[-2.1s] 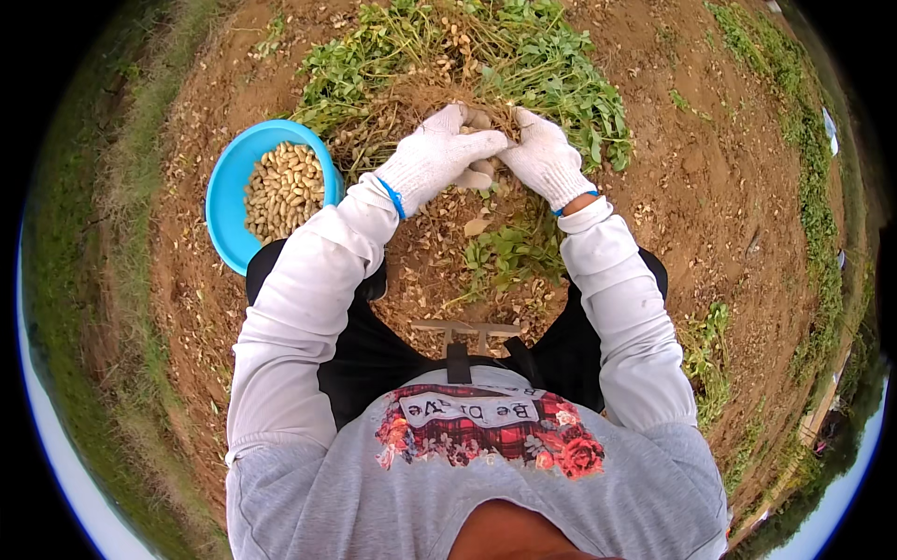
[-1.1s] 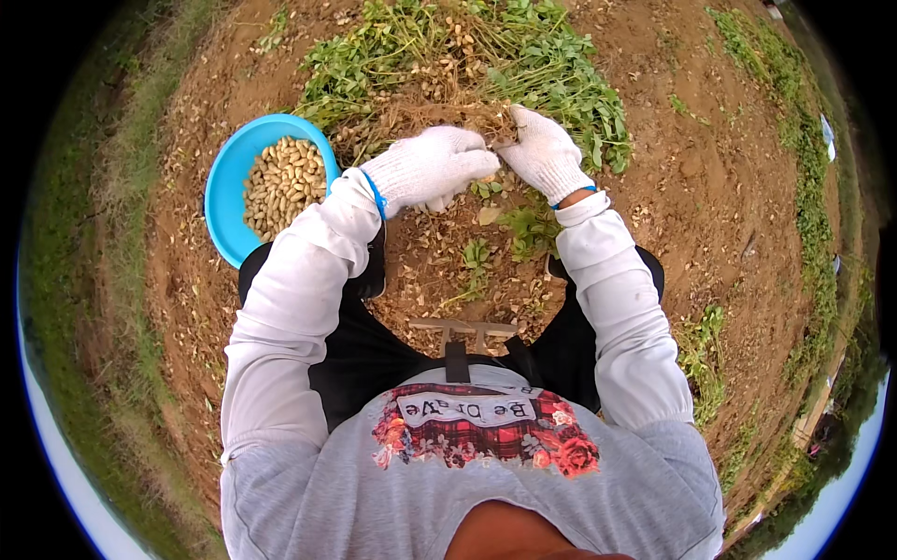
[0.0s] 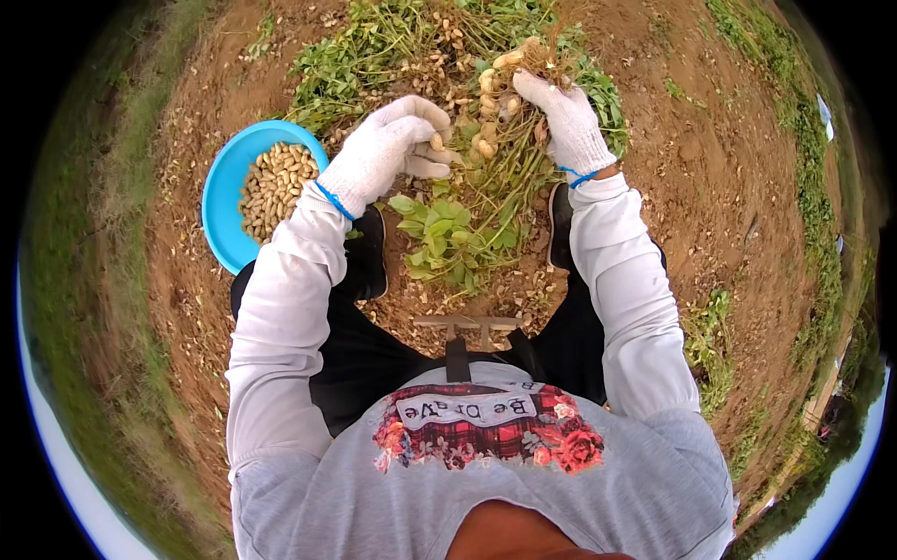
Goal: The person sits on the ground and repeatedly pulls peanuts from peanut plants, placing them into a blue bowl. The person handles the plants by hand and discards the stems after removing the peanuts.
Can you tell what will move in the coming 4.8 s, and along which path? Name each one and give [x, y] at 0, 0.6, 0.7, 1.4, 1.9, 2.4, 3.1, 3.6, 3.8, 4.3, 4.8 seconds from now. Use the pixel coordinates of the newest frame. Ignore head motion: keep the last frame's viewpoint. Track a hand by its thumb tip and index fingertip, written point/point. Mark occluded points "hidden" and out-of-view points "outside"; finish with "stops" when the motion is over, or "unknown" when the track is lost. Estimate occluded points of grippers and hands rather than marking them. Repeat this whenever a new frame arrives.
peanut plant with yellow-green leaves: [493, 175] [495, 186] [501, 179] [504, 173] [491, 185] [492, 192] [522, 213] [529, 210] [528, 216] [519, 211] [513, 211]
left hand: [443, 122]/[452, 128] [500, 154]/[478, 134] [496, 156]/[476, 129] [498, 176]/[469, 174] [307, 140]/[291, 124] [477, 159]/[461, 143] [452, 85]/[487, 105] [504, 131]/[502, 134] [499, 152]/[495, 140] [377, 143]/[367, 137] [466, 167]/[449, 123]
right hand: [525, 77]/[514, 72] [530, 79]/[514, 76] [526, 79]/[518, 76] [520, 76]/[511, 76] [567, 66]/[536, 54] [543, 84]/[501, 72] [545, 130]/[522, 130] [528, 149]/[510, 121] [520, 160]/[500, 137] [509, 166]/[492, 147] [494, 152]/[485, 134]

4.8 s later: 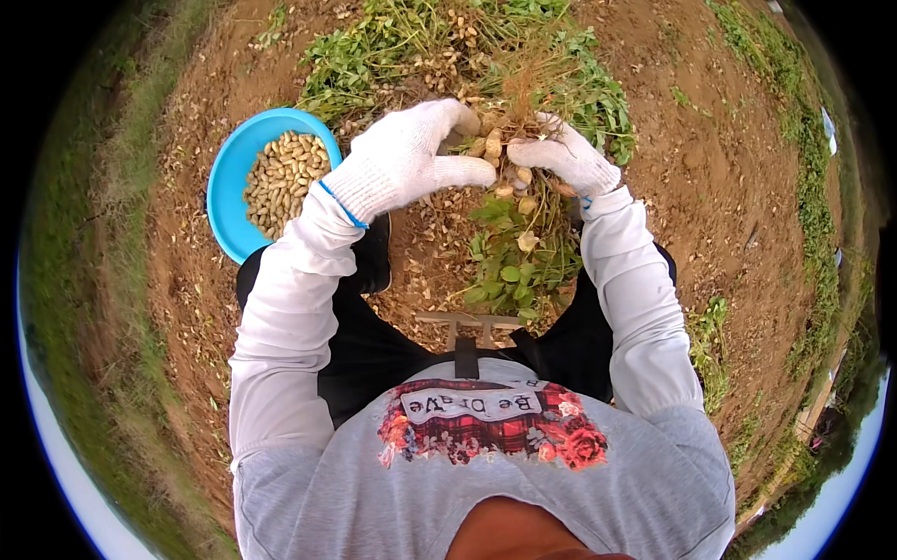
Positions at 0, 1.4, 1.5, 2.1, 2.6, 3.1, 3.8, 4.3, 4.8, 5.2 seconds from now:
peanut plant with yellow-green leaves: [524, 207] [544, 211] [543, 212] [534, 216] [532, 211] [533, 216] [543, 215] [540, 225] [562, 216] [539, 216]
left hand: [480, 162]/[464, 117] [424, 105]/[419, 79] [448, 119]/[444, 89] [465, 101]/[471, 100] [516, 148]/[497, 131] [487, 154]/[487, 149] [435, 103]/[439, 83] [486, 155]/[468, 160] [445, 128]/[445, 135] [535, 173]/[518, 137]
right hand: [508, 148]/[497, 130] [553, 149]/[527, 123] [552, 149]/[525, 124] [572, 115]/[546, 102] [541, 113]/[519, 106] [530, 159]/[508, 129] [584, 141]/[546, 115] [565, 156]/[530, 128] [620, 117]/[559, 115] [566, 122]/[539, 110]

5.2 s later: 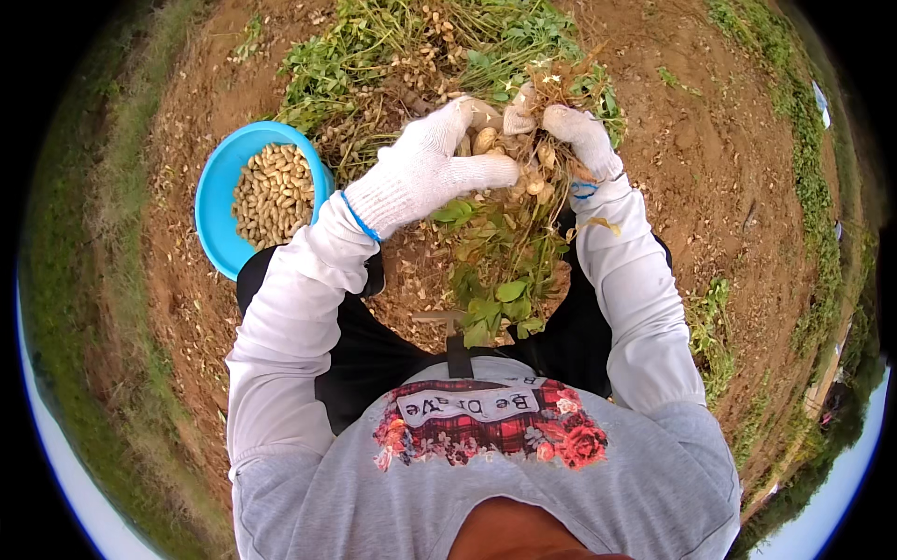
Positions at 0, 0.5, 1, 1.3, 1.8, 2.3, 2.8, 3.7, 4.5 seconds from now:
peanut plant with yellow-green leaves: [521, 213] [525, 211] [529, 201] [504, 204] [516, 201] [523, 208] [509, 211] [487, 186] [512, 187]
left hand: [512, 170]/[495, 132] [437, 193]/[426, 166] [288, 130]/[275, 107] [490, 174]/[471, 114] [477, 137]/[490, 141] [483, 196]/[475, 177] [411, 193]/[398, 185] [504, 135]/[464, 122] [453, 170]/[440, 164]
right hand: [543, 113]/[514, 102] [494, 183]/[473, 147] [540, 103]/[513, 105] [518, 95]/[492, 89] [497, 117]/[481, 109] [492, 151]/[481, 140] [465, 186]/[454, 164] [503, 82]/[481, 83] [469, 122]/[477, 85]

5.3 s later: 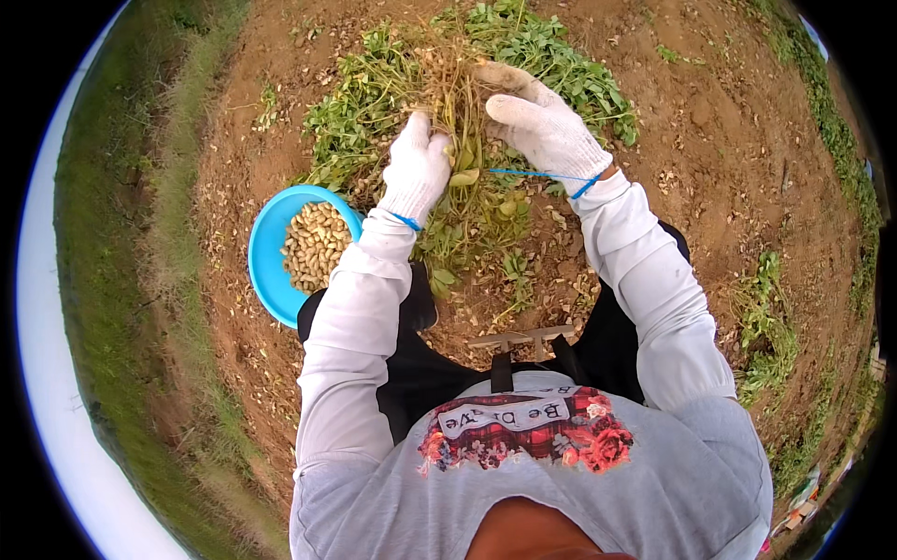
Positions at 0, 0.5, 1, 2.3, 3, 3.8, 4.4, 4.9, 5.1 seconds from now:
peanut plant with yellow-green leaves: [462, 168] [431, 189] [468, 159] [802, 243] hidden hidden hidden hidden hidden
peanut plant with dark green leaves: hidden hidden hidden hidden hidden hidden [429, 141] [465, 167] [445, 152]
left hand: [454, 135]/[440, 119] [346, 108]/[384, 111] [411, 117]/[427, 101] [343, 96]/[330, 85] [354, 108]/[336, 98] [382, 127]/[364, 108] [379, 144]/[362, 117] [396, 140]/[381, 118] [431, 140]/[417, 131]
right hand: [490, 109]/[484, 77] [461, 214]/[454, 150] [458, 156]/[464, 126] [793, 329]/[808, 319] [470, 97]/[494, 75] [551, 259]/[559, 253] [487, 160]/[473, 147] [506, 165]/[514, 152] [506, 108]/[519, 97]

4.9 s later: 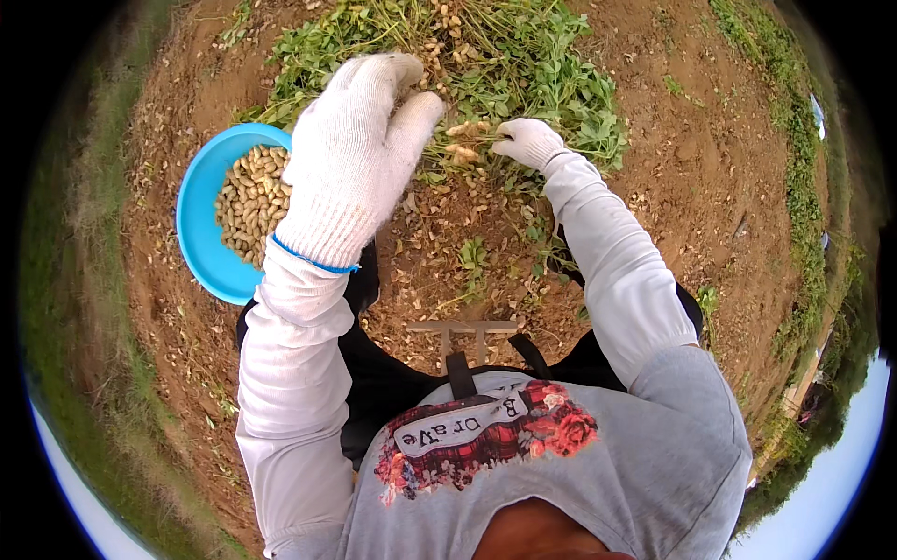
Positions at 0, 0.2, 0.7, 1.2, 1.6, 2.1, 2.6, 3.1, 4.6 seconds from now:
peanut plant with dark green leaves: [516, 171] [596, 196] [634, 518] [739, 437] [650, 415] [660, 336] [737, 264] [674, 241] [543, 385]
left hand: [425, 105]/[412, 68] [467, 116]/[446, 97] [546, 188]/[517, 164] [527, 165]/[501, 142] [530, 155]/[496, 95] [501, 130]/[489, 92] [560, 108]/[540, 89] [537, 88]/[527, 86] [476, 131]/[457, 101]
right hand: [494, 149]/[503, 137] [536, 98]/[542, 87] [579, 126]/[544, 128] [560, 106]/[539, 89] [516, 118]/[493, 105] [510, 115]/[489, 98] [540, 115]/[521, 105] [529, 124]/[527, 128] [478, 96]/[455, 87]

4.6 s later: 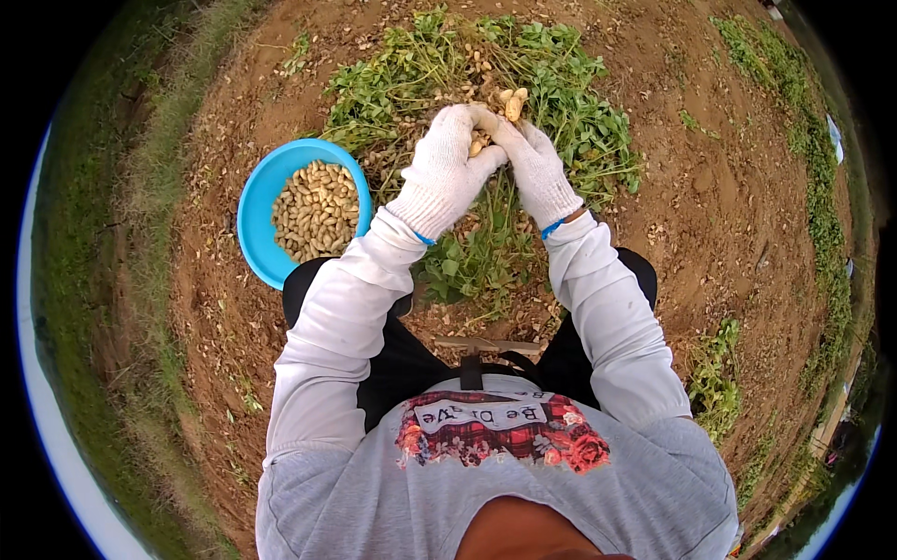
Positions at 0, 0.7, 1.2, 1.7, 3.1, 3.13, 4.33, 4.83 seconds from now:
peanut plant with dark green leaves: [491, 203] [505, 216] [498, 215] [509, 226] [527, 205] [530, 204] [525, 216] [509, 212]
left hand: [496, 147]/[481, 125] [490, 126]/[495, 133] [421, 137]/[416, 144] [455, 149]/[451, 119] [522, 167]/[524, 160] [521, 165]/[524, 158] [455, 139]/[444, 118] [509, 129]/[493, 117]
right hand: [497, 120]/[482, 116] [520, 118]/[506, 134] [514, 117]/[507, 142] [567, 105]/[538, 113] [575, 109]/[538, 94] [576, 109]/[539, 94] [535, 141]/[502, 144] [517, 137]/[494, 135]

